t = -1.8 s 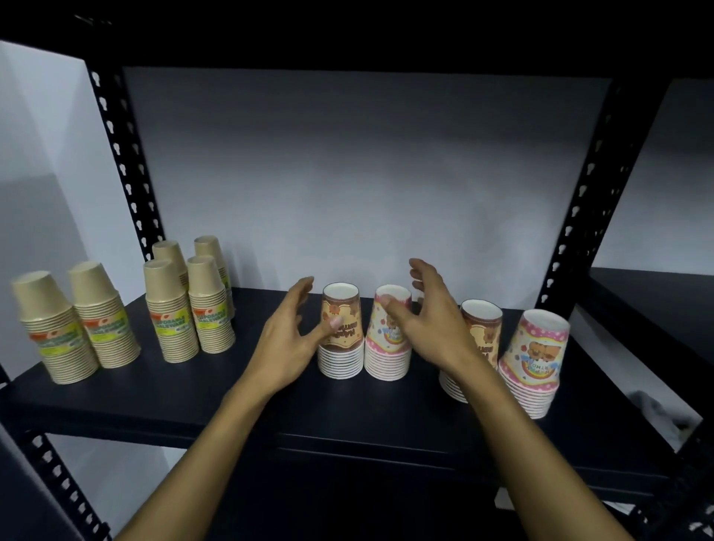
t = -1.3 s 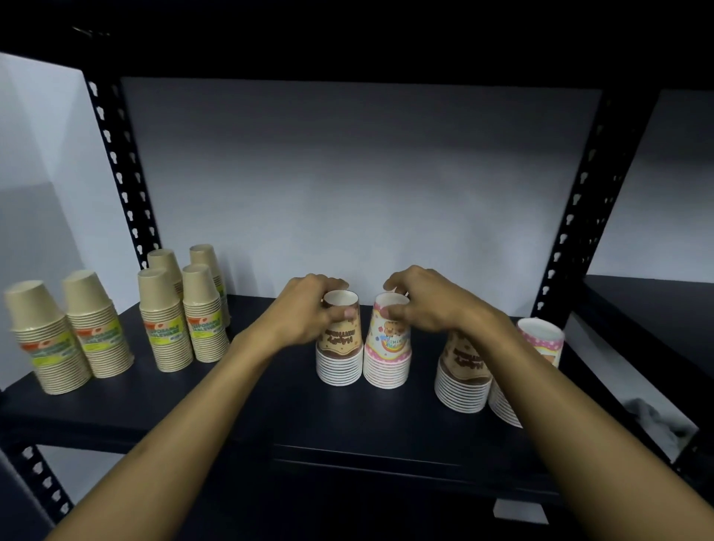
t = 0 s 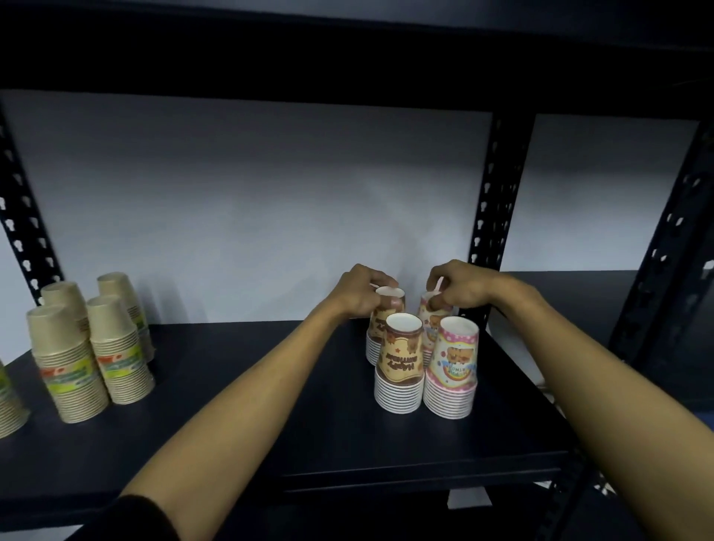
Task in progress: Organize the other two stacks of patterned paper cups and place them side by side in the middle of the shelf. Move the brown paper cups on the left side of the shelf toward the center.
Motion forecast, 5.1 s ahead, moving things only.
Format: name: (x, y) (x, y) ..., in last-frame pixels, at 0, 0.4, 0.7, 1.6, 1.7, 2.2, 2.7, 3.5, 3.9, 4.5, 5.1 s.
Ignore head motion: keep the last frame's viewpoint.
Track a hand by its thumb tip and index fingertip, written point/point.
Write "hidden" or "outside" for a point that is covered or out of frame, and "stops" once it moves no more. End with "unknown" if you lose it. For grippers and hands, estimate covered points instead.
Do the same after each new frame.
tan paper cup stack with label: (67, 364) (67, 364) (67, 364) (67, 364) (67, 364) (67, 364) (67, 364) (123, 348) (185, 312) (172, 295) (144, 289)
tan paper cup stack with label: (119, 350) (119, 350) (119, 350) (119, 350) (119, 350) (119, 350) (119, 350) (174, 339) (224, 310) (218, 297) (204, 294)
left hand: (400, 304)/(395, 289) (399, 303)/(398, 284) (383, 291)/(376, 281) (118, 426)/(114, 416) (89, 436)/(78, 432) (57, 447)/(57, 430) (71, 430)/(27, 392) (154, 373)/(143, 344) (213, 339)/(204, 319) (215, 327)/(209, 305) (214, 327)/(207, 303)
right hand: (427, 306)/(430, 289) (426, 305)/(426, 283) (408, 283)/(420, 262) (179, 405)/(190, 383) (164, 407)/(176, 386) (159, 401)/(172, 374) (138, 397)/(152, 360) (178, 355)/(192, 330) (233, 329)/(245, 307) (237, 318)/(249, 298) (237, 319)/(249, 296)

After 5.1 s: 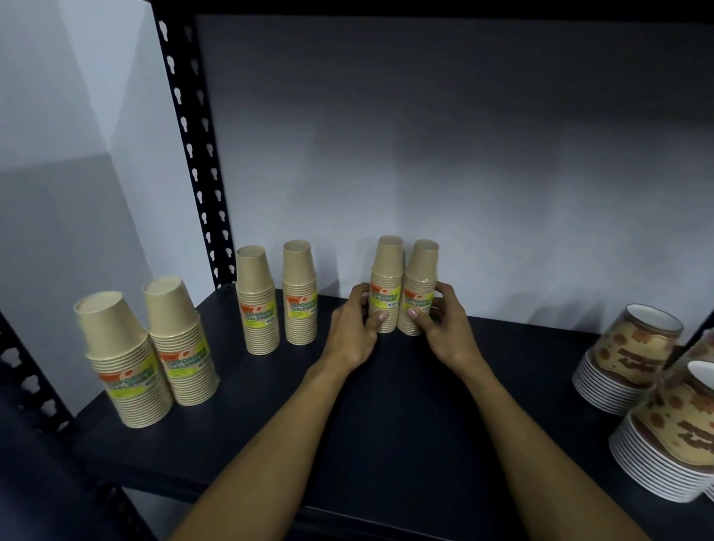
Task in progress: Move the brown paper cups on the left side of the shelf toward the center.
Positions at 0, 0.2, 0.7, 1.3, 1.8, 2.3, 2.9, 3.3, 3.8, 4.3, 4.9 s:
tan paper cup stack with label: (385, 284) (386, 285) (400, 310) stops
tan paper cup stack with label: (418, 288) (419, 288) (423, 293) (450, 331) stops
tan paper cup stack with label: (257, 300) (257, 300) (257, 300) (257, 300) (257, 300) (263, 316) (296, 338) (352, 348) (379, 321) (382, 315) (386, 316)
tan paper cup stack with label: (299, 292) (299, 292) (299, 292) (299, 292) (299, 292) (303, 309) (340, 337) (398, 359) (422, 334) (423, 324) (429, 326)
left hand: (384, 314)/(375, 284) (383, 314)/(375, 286) (385, 333)/(359, 302) (321, 384)/(278, 345) (283, 326)/(227, 312) (273, 327)/(259, 311) (310, 348)/(293, 318) (362, 362)/(348, 324) (385, 343)/(376, 314) (383, 339)/(375, 309) (384, 341)/(371, 313)
right hand: (411, 309)/(423, 283) (410, 310)/(423, 282) (409, 312)/(430, 285) (367, 391)/(375, 363) (305, 326)/(330, 291) (298, 329)/(308, 295) (337, 344)/(346, 316) (389, 361)/(398, 325) (410, 345)/(421, 318) (411, 341)/(422, 314) (414, 341)/(421, 311)

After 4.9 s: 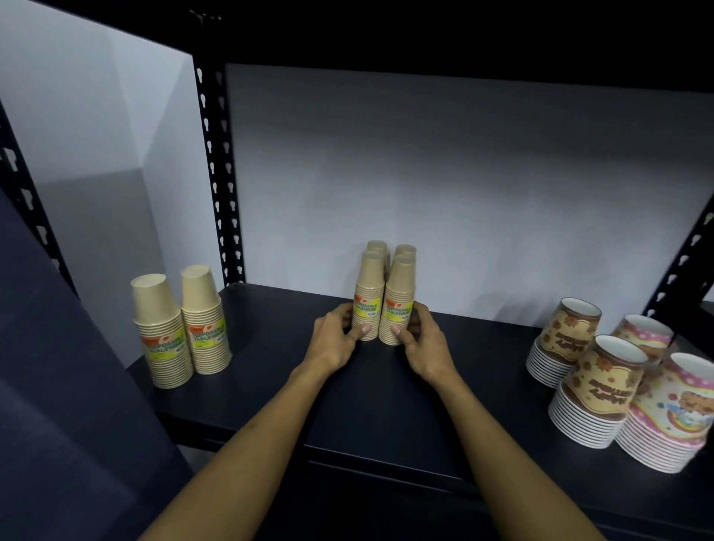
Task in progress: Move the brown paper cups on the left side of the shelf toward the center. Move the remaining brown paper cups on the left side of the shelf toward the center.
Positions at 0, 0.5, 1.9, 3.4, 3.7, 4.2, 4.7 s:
tan paper cup stack with label: (368, 296) (368, 295) (367, 263) stops
tan paper cup stack with label: (398, 299) (398, 299) (399, 266) stops
tan paper cup stack with label: (162, 331) (162, 331) (162, 331) (330, 322) (354, 317) (368, 312) (367, 311)
tan paper cup stack with label: (205, 319) (205, 319) (205, 319) (366, 325) (387, 323) (400, 319) (400, 318)
left hand: (369, 328)/(359, 306) (372, 328)/(358, 307) (191, 323)/(130, 286) (338, 342)/(319, 312) (361, 334)/(342, 312) (373, 330)/(356, 305) (369, 330)/(354, 304)
right hand: (394, 327)/(401, 304) (393, 329)/(401, 306) (218, 324)/(242, 296) (353, 347)/(367, 320) (376, 344)/(391, 321) (388, 337)/(405, 321) (389, 336)/(405, 321)

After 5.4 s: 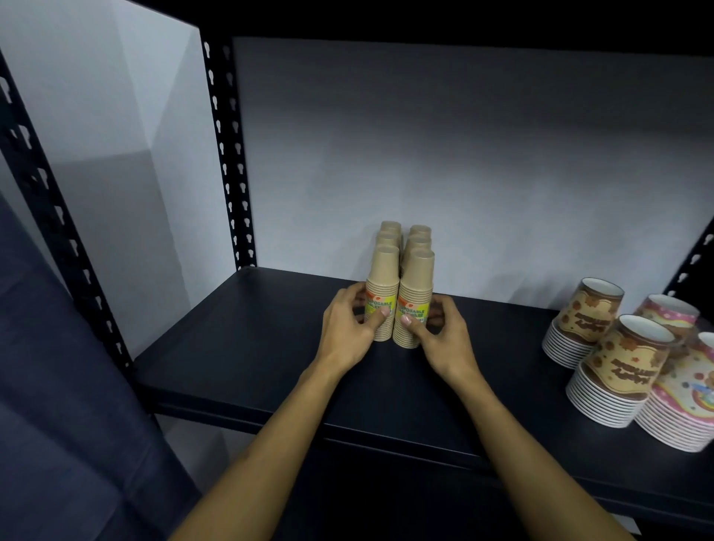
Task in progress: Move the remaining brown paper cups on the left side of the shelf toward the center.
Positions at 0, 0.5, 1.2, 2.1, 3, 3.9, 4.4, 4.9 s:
tan paper cup stack with label: (382, 293) (381, 295) (379, 296) (369, 311) stops
tan paper cup stack with label: (414, 299) (414, 300) (413, 302) (406, 317) stops
left hand: (390, 308)/(372, 281) (356, 237)/(363, 248) (365, 256)/(397, 268) (363, 275)/(390, 287) (380, 338)/(353, 304) (353, 295)/(347, 284) (345, 265)/(381, 276) (345, 261)/(380, 273)
right hand: (401, 316)/(418, 300) (453, 258)/(443, 265) (433, 266)/(402, 275) (421, 279)/(393, 288) (394, 331)/(415, 314) (440, 292)/(437, 284) (434, 276)/(392, 279) (431, 280)/(394, 285)

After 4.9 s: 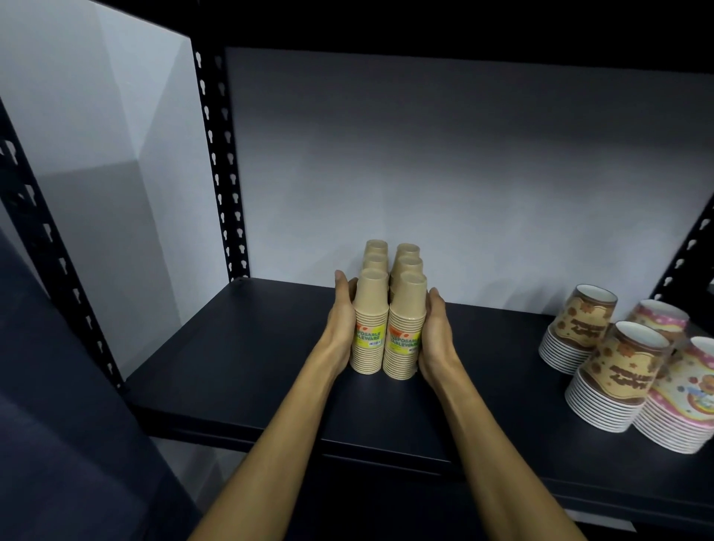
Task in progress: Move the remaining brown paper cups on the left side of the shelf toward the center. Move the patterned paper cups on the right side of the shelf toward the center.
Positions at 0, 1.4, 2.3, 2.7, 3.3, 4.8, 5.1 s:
brown patterned birthday cup stack: (616, 376) (616, 376) (644, 383) (606, 390) (521, 351) (502, 313) (512, 313)
pink patterned cup stack: (682, 395) (682, 395) (701, 396) (649, 395) (557, 352) (534, 316) (541, 317)
tan paper cup stack with label: (369, 321) (411, 332) stops
tan paper cup stack with label: (405, 326) (449, 335) stops
left hand: (344, 273)/(379, 283) (565, 424)/(529, 382) (668, 365)/(657, 326) (606, 352)/(594, 328) (501, 321)/(505, 294) (459, 291)/(462, 266) (458, 291)/(462, 266)
right hand: (430, 290)/(393, 295) (615, 422)/(606, 417) (709, 369)/outside (653, 360)/(642, 334) (541, 321)/(538, 291) (491, 292)/(500, 274) (491, 293)/(499, 275)

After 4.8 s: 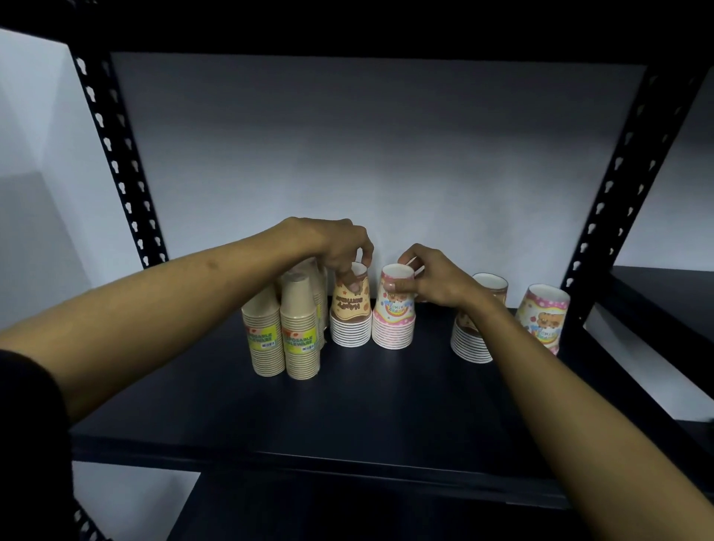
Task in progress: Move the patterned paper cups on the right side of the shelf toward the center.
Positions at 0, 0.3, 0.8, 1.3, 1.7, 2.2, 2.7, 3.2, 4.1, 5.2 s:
brown patterned birthday cup stack: (477, 320) (477, 320) (477, 320) (485, 322) (477, 333) (423, 345) (374, 345) (357, 343) (348, 336) (349, 335)
pink patterned cup stack: (539, 323) (539, 323) (539, 323) (542, 335) (534, 343) (477, 349) (427, 347) (409, 343) (398, 336) (398, 334)
brown patterned birthday cup stack: (350, 306) (350, 306) (382, 323) (382, 323) (382, 323) (382, 323) (382, 323) hidden hidden hidden
pink patterned cup stack: (394, 307) (394, 308) (416, 321) stops
left hand: (358, 287)/(366, 262) (356, 287)/(366, 262) (401, 279)/(403, 238) (515, 295)/(508, 263) (501, 310)/(495, 284) (440, 323)/(442, 291) (395, 321)/(395, 291) (371, 321)/(375, 291) (359, 314)/(366, 288) (374, 281)/(363, 274)
right hand: (388, 286)/(400, 267) (388, 287)/(400, 268) (417, 265)/(428, 245) (532, 300)/(538, 280) (519, 310)/(527, 290) (471, 324)/(472, 297) (412, 319)/(425, 298) (403, 323)/(411, 289) (396, 320)/(405, 287) (430, 300)/(389, 317)

